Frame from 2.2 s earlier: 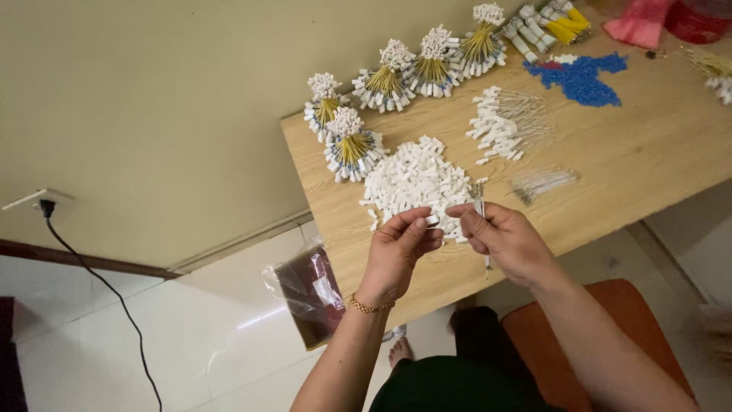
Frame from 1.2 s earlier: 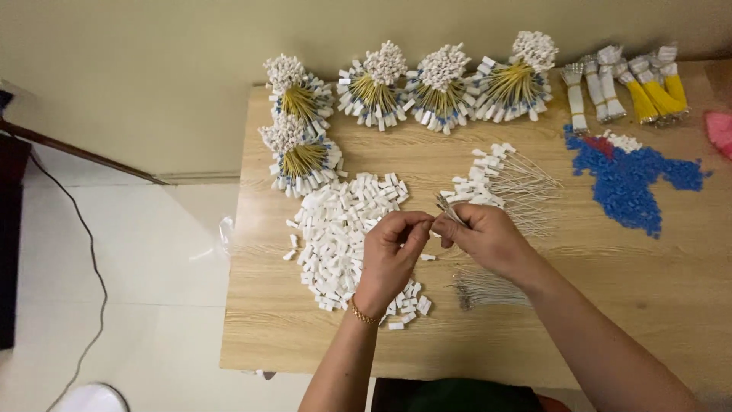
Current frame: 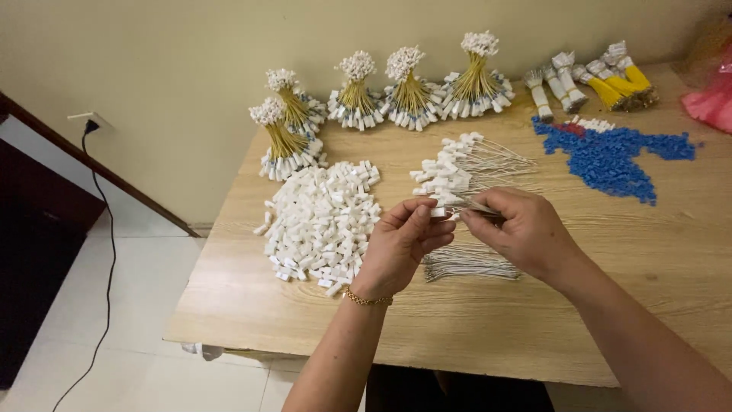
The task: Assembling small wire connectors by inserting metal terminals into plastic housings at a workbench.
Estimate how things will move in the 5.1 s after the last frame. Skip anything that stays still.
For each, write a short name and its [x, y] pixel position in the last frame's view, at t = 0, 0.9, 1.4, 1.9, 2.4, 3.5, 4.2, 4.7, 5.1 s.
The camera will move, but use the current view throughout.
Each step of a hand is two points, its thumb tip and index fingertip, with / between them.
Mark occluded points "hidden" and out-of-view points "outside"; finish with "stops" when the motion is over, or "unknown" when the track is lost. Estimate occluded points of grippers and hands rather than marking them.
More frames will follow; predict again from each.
bunch of white wires with metal terminals: [480, 208] [436, 182] [437, 184] [466, 181] [454, 183] [461, 184] [456, 193] [459, 194] [461, 195]
white plastic connector housing: [438, 212] [408, 187] [417, 187] [443, 181] [434, 182] [432, 187] [439, 195] hidden hidden
left hand: [421, 208]/[433, 204] [395, 185]/[405, 180] [405, 184]/[413, 183] [432, 177]/[438, 177] [422, 180]/[429, 177] [419, 183]/[427, 182] [430, 194]/[436, 191] [420, 173]/[418, 171] [375, 198]/[375, 188]
right hand: [466, 218]/[471, 217] [424, 190]/[428, 193] [432, 192]/[435, 186] [460, 189]/[463, 181] [448, 190]/[450, 181] [453, 189]/[458, 180] [448, 201]/[450, 190] [478, 158]/[474, 158] [452, 199]/[455, 205]

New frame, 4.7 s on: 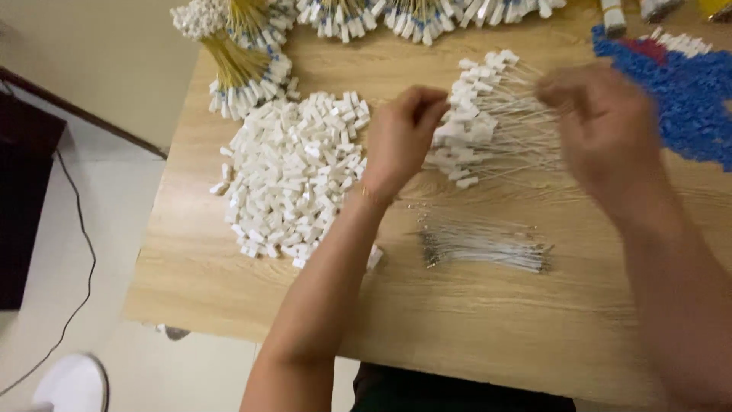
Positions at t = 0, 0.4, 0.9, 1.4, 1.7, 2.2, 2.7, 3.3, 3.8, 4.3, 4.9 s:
bunch of white wires with metal terminals: [507, 145] [511, 147] [493, 158] [511, 94] [549, 61] [576, 60] [584, 81] [534, 125] [519, 117] [527, 107] [518, 114]
left hand: [446, 105]/[442, 99] [377, 145]/[376, 127] [412, 175]/[404, 169] [464, 113]/[450, 102] [420, 61]/[415, 51] outside [464, 91]/[451, 66] [384, 164]/[387, 157] [406, 111]/[403, 105] [454, 118]/[458, 91] [450, 118]/[460, 100]
right hand: [556, 90]/[546, 88] [495, 154]/[497, 161] [486, 176]/[491, 150] [497, 108]/[502, 96] [532, 73]/[535, 78] [564, 67]/[558, 70] [551, 91]/[553, 95] [513, 130]/[512, 135] [496, 124]/[493, 124] [500, 116]/[500, 112] [498, 123]/[500, 113]

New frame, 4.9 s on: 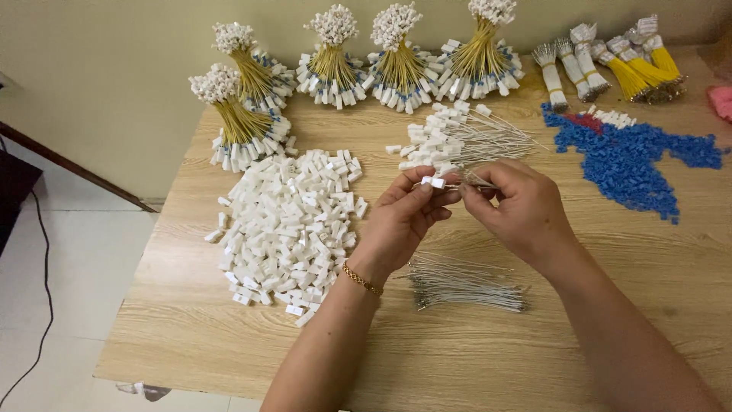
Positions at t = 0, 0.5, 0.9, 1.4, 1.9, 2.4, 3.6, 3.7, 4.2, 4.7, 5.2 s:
bunch of white wires with metal terminals: [480, 183] [466, 190] [469, 183] [468, 171] [501, 173] [485, 200] [490, 184] [491, 181] [480, 174] [491, 186] [485, 187]
pile of white plastic housings: [287, 230] [287, 230] [287, 230] [287, 230] [290, 224] [290, 207] [292, 215] stops
white plastic connector housing: hidden hidden hidden hidden hidden [377, 251] hidden hidden hidden [432, 184] [438, 182]
white plastic connector housing: hidden hidden hidden hidden [377, 296] [346, 246] stops
left hand: [425, 185]/[433, 170] [435, 190]/[443, 179] [434, 187]/[440, 180] [373, 194]/[368, 166] [370, 302]/[375, 263] [376, 225]/[373, 193] [448, 186]/[450, 190] [448, 185]/[453, 190] [442, 188]/[447, 192] [420, 179]/[435, 172] [422, 178]/[430, 179]
right hand: [465, 190]/[466, 182] [453, 199]/[458, 190] [458, 192]/[462, 186] [465, 178]/[469, 178] [491, 179]/[487, 172] [486, 210]/[489, 201] [474, 190]/[472, 186] [475, 187]/[474, 186] [473, 179]/[472, 190] [469, 191]/[467, 190] [467, 193]/[468, 181]

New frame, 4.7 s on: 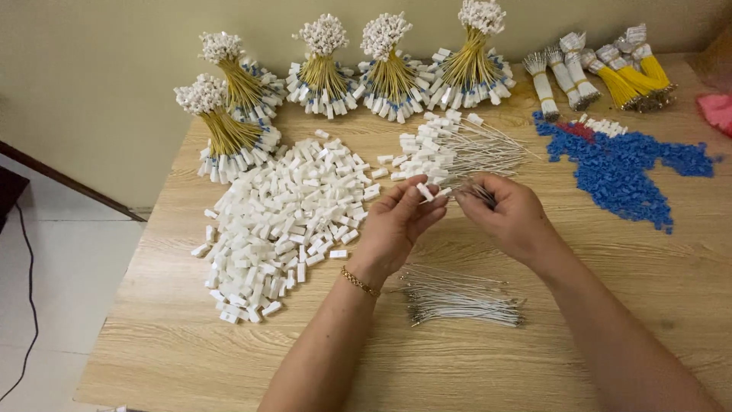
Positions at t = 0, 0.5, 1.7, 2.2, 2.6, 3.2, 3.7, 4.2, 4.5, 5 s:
bunch of white wires with metal terminals: [483, 195] [477, 196] [465, 202] [479, 188] [480, 173] [472, 196] [478, 193] [468, 197] stops
white plastic connector housing: [424, 192] [430, 191] [439, 197] hidden hidden hidden hidden hidden hidden hidden
left hand: [413, 188]/[428, 180] [414, 187]/[422, 188] [428, 197]/[433, 199] [387, 183]/[384, 177] [363, 200]/[369, 198] [398, 208]/[389, 204] [415, 186]/[422, 188] [423, 193]/[427, 193] [426, 194]/[430, 194] [408, 191]/[398, 176]
right hand: [462, 200]/[459, 199] [459, 202]/[460, 190] [452, 207]/[458, 202] [469, 190]/[465, 181] [474, 180]/[477, 179] [453, 202]/[451, 202] [458, 196]/[459, 194] [453, 199]/[459, 204] [455, 200]/[461, 204] [458, 196]/[464, 201]

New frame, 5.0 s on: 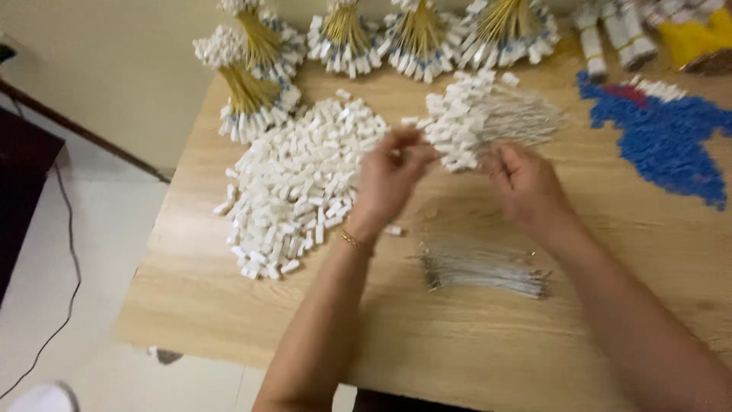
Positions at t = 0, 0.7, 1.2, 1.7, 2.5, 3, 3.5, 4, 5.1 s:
bunch of white wires with metal terminals: [499, 161] [477, 170] [463, 173] [459, 173] [486, 156] [491, 168] [494, 173] [485, 171] [512, 135]
white plastic connector housing: [393, 230] [391, 222] hidden hidden hidden [448, 172] [447, 174] [451, 178] hidden
left hand: [431, 153]/[422, 136] [387, 231]/[390, 219] [441, 171]/[448, 163] [448, 178]/[453, 174] [444, 177]/[448, 179] [437, 174]/[441, 165] [434, 173]/[440, 166] [438, 178]/[445, 171] [400, 145]/[399, 144]
right hand: [486, 159]/[492, 166] [470, 179]/[467, 177] [465, 179]/[461, 177] [466, 180]/[463, 182] [482, 157]/[474, 164] [474, 173]/[469, 173] [471, 178]/[474, 184] [467, 180]/[467, 184] [503, 138]/[499, 129]

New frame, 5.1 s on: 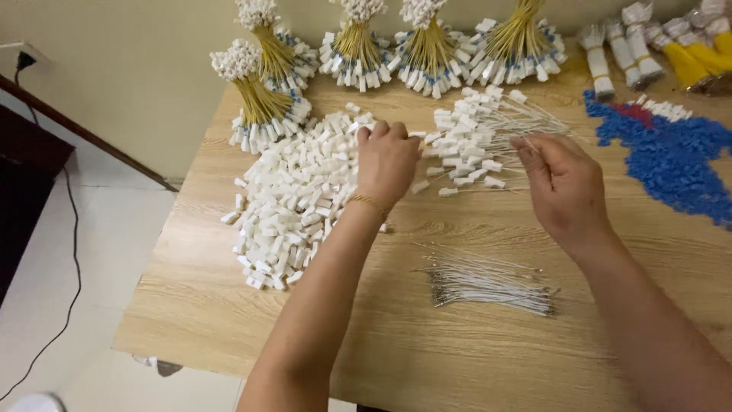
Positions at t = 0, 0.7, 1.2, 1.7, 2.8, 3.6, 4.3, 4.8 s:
bunch of white wires with metal terminals: [530, 147] [534, 156] [518, 173] [503, 177] [502, 171] [517, 162] [516, 169] [518, 174]
left hand: [414, 154]/[413, 153] [462, 156]/[468, 140] [453, 152]/[458, 154] [461, 160]/[467, 167] [473, 158]/[470, 164] [423, 134]/[427, 124] [396, 178]/[395, 176] [392, 173]/[397, 158]
right hand: [521, 149]/[517, 140] [513, 158]/[505, 157] [495, 180]/[495, 175] [489, 184]/[496, 172] [497, 178]/[498, 168] [503, 170]/[506, 160] [498, 173]/[493, 169] [494, 180]/[489, 171]

